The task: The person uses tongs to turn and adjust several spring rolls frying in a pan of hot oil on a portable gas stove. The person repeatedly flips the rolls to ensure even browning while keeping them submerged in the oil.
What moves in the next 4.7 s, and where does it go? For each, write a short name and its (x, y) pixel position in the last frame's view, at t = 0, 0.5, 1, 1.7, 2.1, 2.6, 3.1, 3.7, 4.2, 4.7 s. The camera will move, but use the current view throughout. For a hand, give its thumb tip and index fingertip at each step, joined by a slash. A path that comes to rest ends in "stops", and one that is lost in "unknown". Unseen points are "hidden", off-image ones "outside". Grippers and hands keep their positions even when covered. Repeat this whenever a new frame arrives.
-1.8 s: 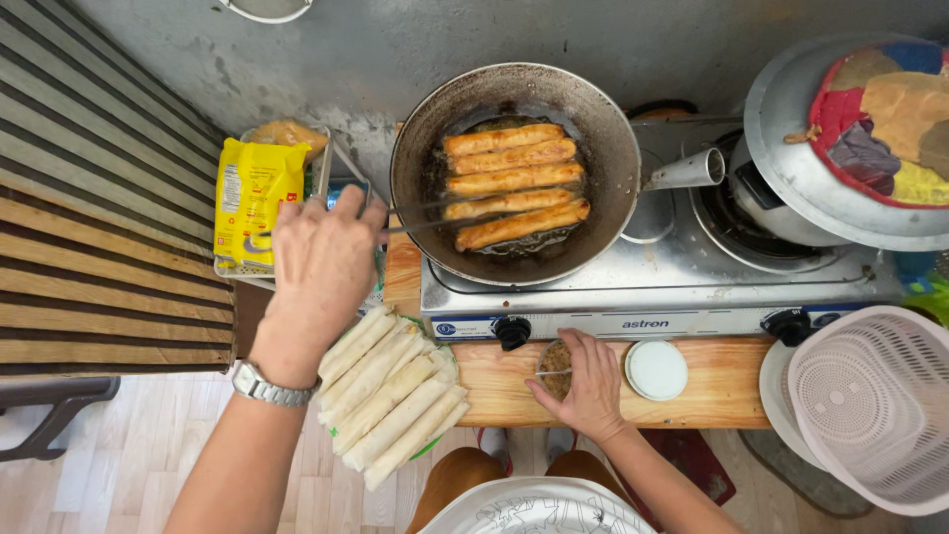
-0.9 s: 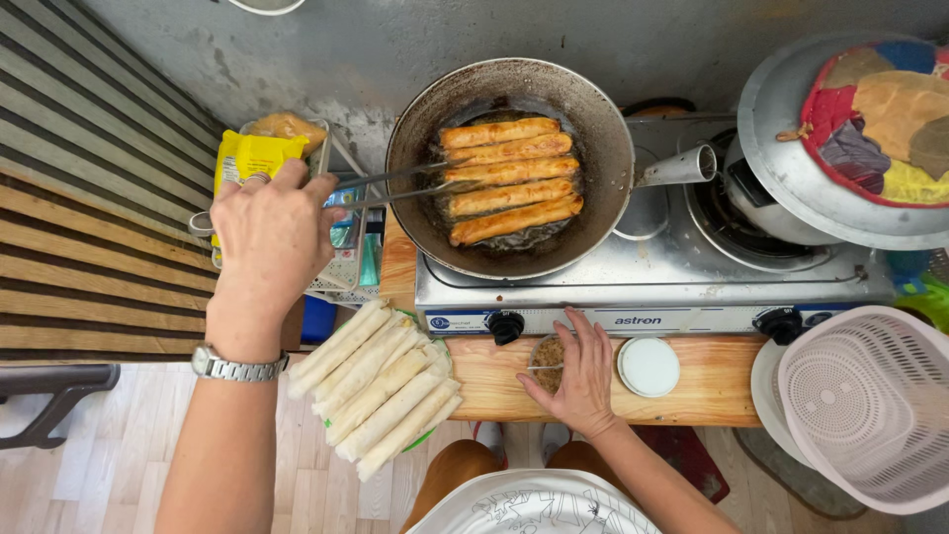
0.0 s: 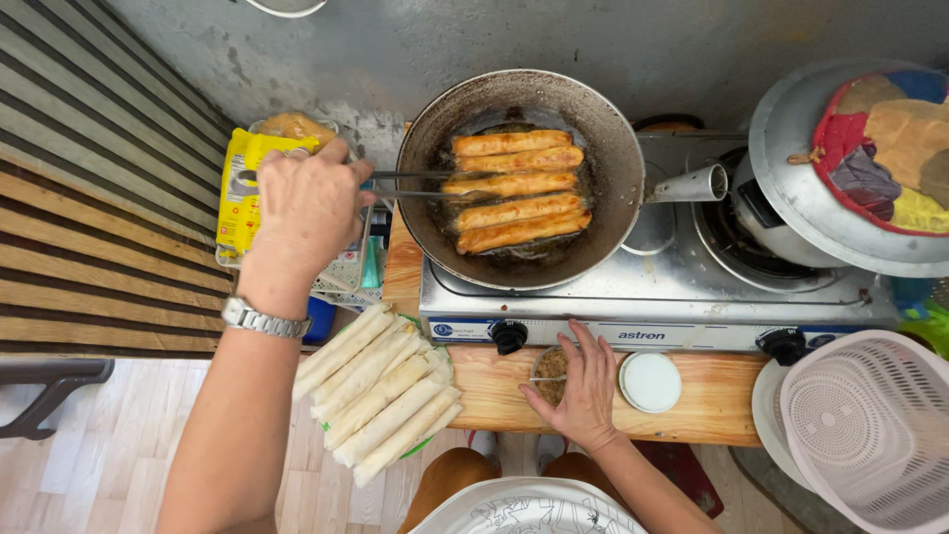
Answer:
metal tongs: (412, 184) (408, 240) (442, 246) (435, 249) (415, 222) (376, 200) (440, 250) (430, 251) (418, 203) (382, 196)
left hand: (372, 200)/(367, 179) (353, 268)/(348, 238) (394, 270)/(394, 243) (393, 276)/(387, 242) (362, 224)/(354, 218) (321, 188)/(297, 187) (392, 275)/(395, 252) (377, 280)/(380, 248) (363, 177)/(359, 183) (333, 178)/(296, 183)

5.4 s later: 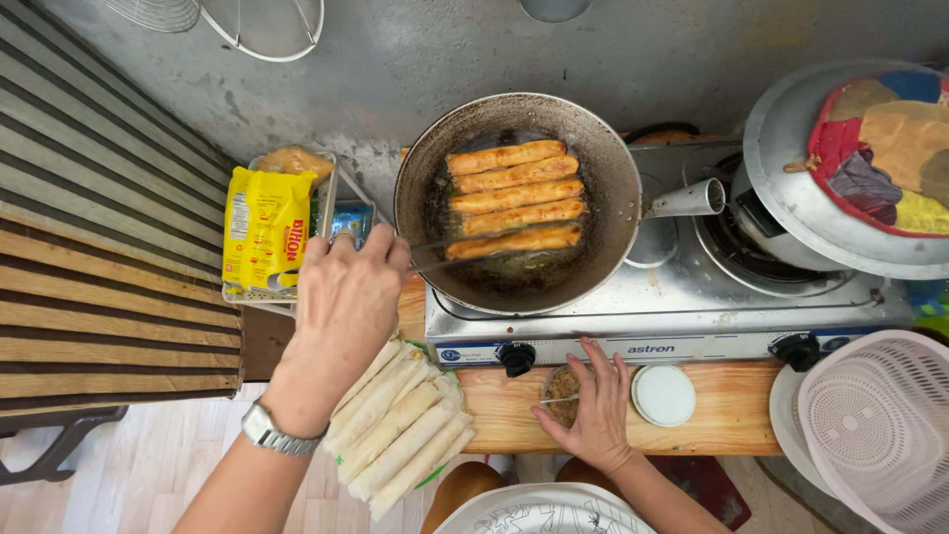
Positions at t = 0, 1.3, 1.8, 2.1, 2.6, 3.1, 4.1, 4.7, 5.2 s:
metal tongs: (437, 255) (455, 273) (457, 277) (455, 274) (456, 269) (436, 274) (445, 202) (445, 204) (462, 195)
fried spring roll: (515, 243) (535, 245) (541, 246) (535, 241) (538, 239) (541, 249) (549, 244) stops
left hand: (386, 278)/(392, 258) (403, 299)/(406, 274) (413, 306)/(404, 278) (411, 298)/(408, 280) (409, 293)/(411, 270) (396, 301)/(387, 282) (414, 218)/(406, 210) (407, 218)/(407, 209) (424, 196)/(427, 195)

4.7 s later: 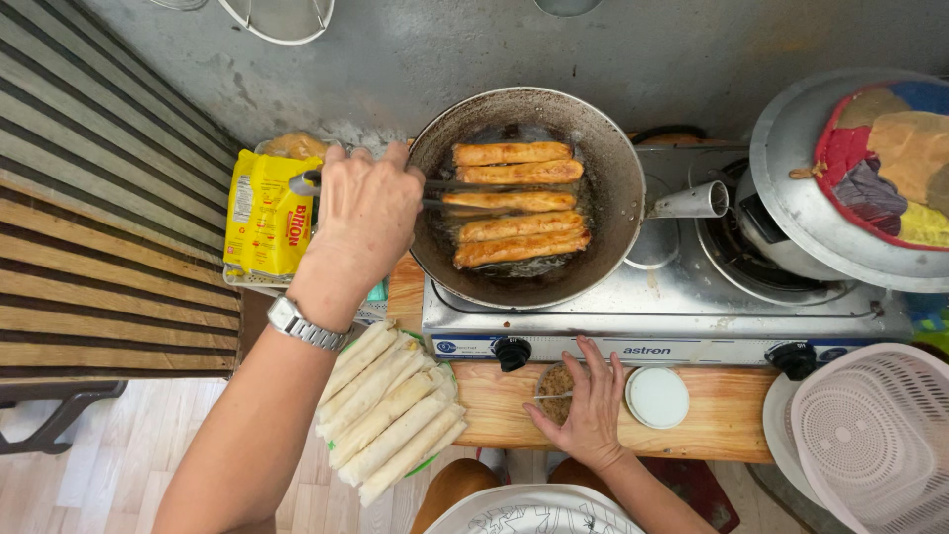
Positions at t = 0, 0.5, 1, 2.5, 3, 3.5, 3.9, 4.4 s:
metal tongs: (442, 196) (459, 187) (442, 193) (438, 169) (449, 175) (437, 184) (440, 208) (413, 145)
fried spring roll: (510, 200) (523, 193) (531, 224) (520, 247) stops
left hand: (403, 208)/(404, 199) (422, 187)/(424, 186) (411, 199)/(398, 194) (416, 181)/(406, 168) (423, 183)/(412, 176) (394, 188)/(397, 184) (394, 238)/(397, 215) (375, 140)/(363, 127)

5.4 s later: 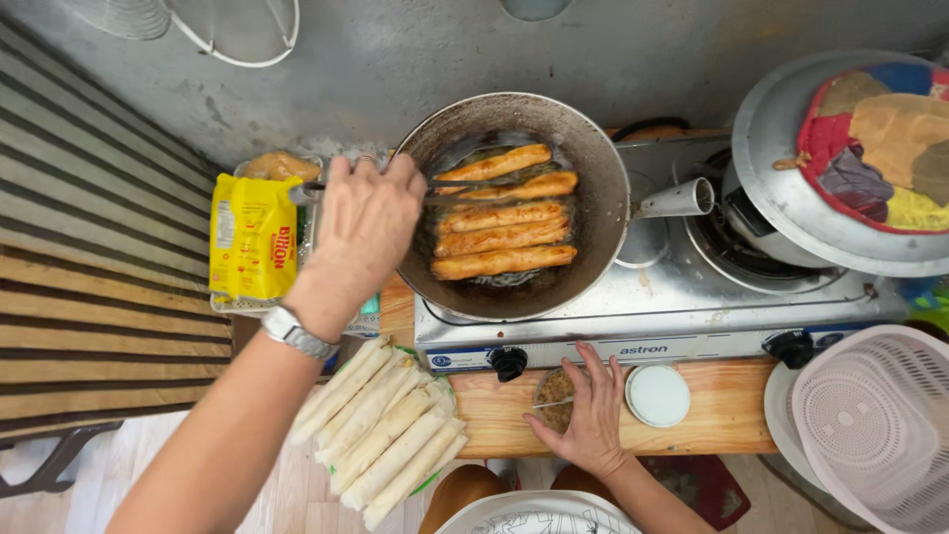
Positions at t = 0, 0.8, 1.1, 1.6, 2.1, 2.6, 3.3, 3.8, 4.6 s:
metal tongs: (440, 191) (415, 199) (395, 168) (410, 165) (413, 171) (396, 206) (381, 183) (451, 239) (433, 186)
fried spring roll: (494, 165) (494, 165) (494, 165) (487, 177) (491, 168) (494, 166) (496, 191) (494, 202) (498, 187)
fried spring roll: (510, 188) (490, 199) stops
left hand: (397, 202)/(402, 193) (371, 213)/(372, 200) (359, 183)/(349, 168) (387, 167)/(385, 162) (374, 177)/(377, 169) (354, 230)/(346, 210) (348, 202)/(319, 204) (415, 281)/(406, 266) (398, 185)/(395, 179)

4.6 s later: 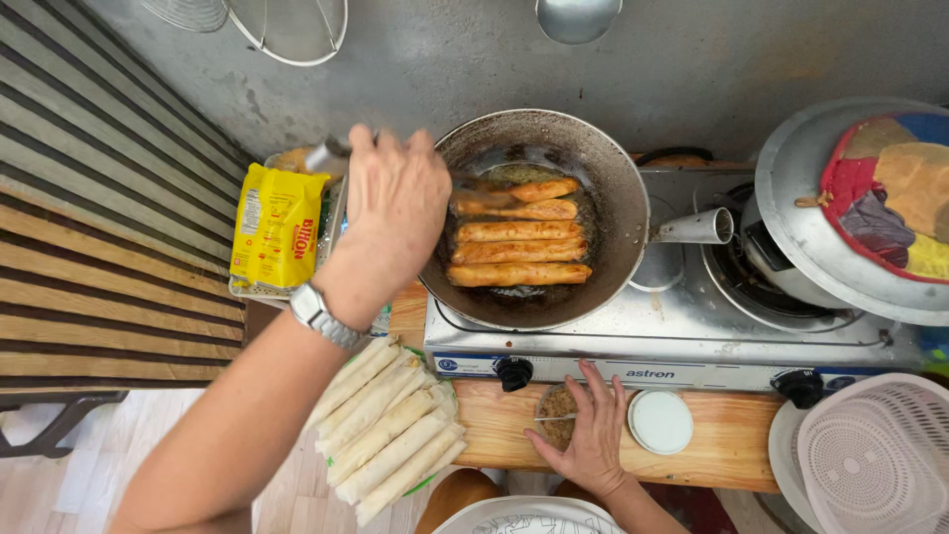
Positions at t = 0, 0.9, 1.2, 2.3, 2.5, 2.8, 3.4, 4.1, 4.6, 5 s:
metal tongs: (452, 190) (443, 192) (448, 182) (409, 221) (431, 210) (427, 205) (442, 226) (424, 162) (424, 219) (447, 222)
left hand: (419, 186)/(417, 181) (404, 189)/(406, 186) (411, 183)/(415, 182) (374, 239)/(368, 225) (411, 223)/(404, 213) (400, 211)/(396, 203) (401, 246)/(402, 231) (395, 151)/(383, 141) (377, 236)/(378, 225) (412, 238)/(410, 220)

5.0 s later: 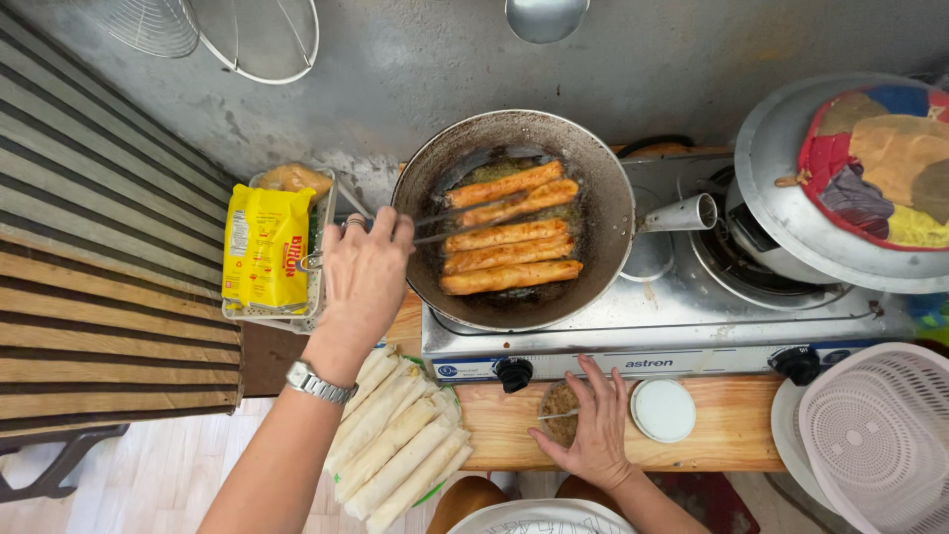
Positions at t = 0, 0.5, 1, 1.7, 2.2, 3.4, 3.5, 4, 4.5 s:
metal tongs: (436, 228) (420, 221) (406, 243) (427, 233) (415, 239) (416, 246) (410, 236) (421, 233) (413, 272)
fried spring roll: (506, 233) (506, 233) (506, 233) (521, 219) (520, 232) (515, 214) stops
fried spring roll: (509, 254) (509, 254) (509, 254) (509, 254) (509, 254) (506, 249) (499, 241) (511, 236) (518, 235)
left hand: (402, 246)/(400, 228) (389, 238)/(387, 227) (368, 261)/(361, 246) (394, 244)/(393, 235) (377, 255)/(377, 243) (385, 257)/(381, 246) (382, 245)/(377, 233) (391, 242)/(387, 231) (380, 286)/(377, 269)

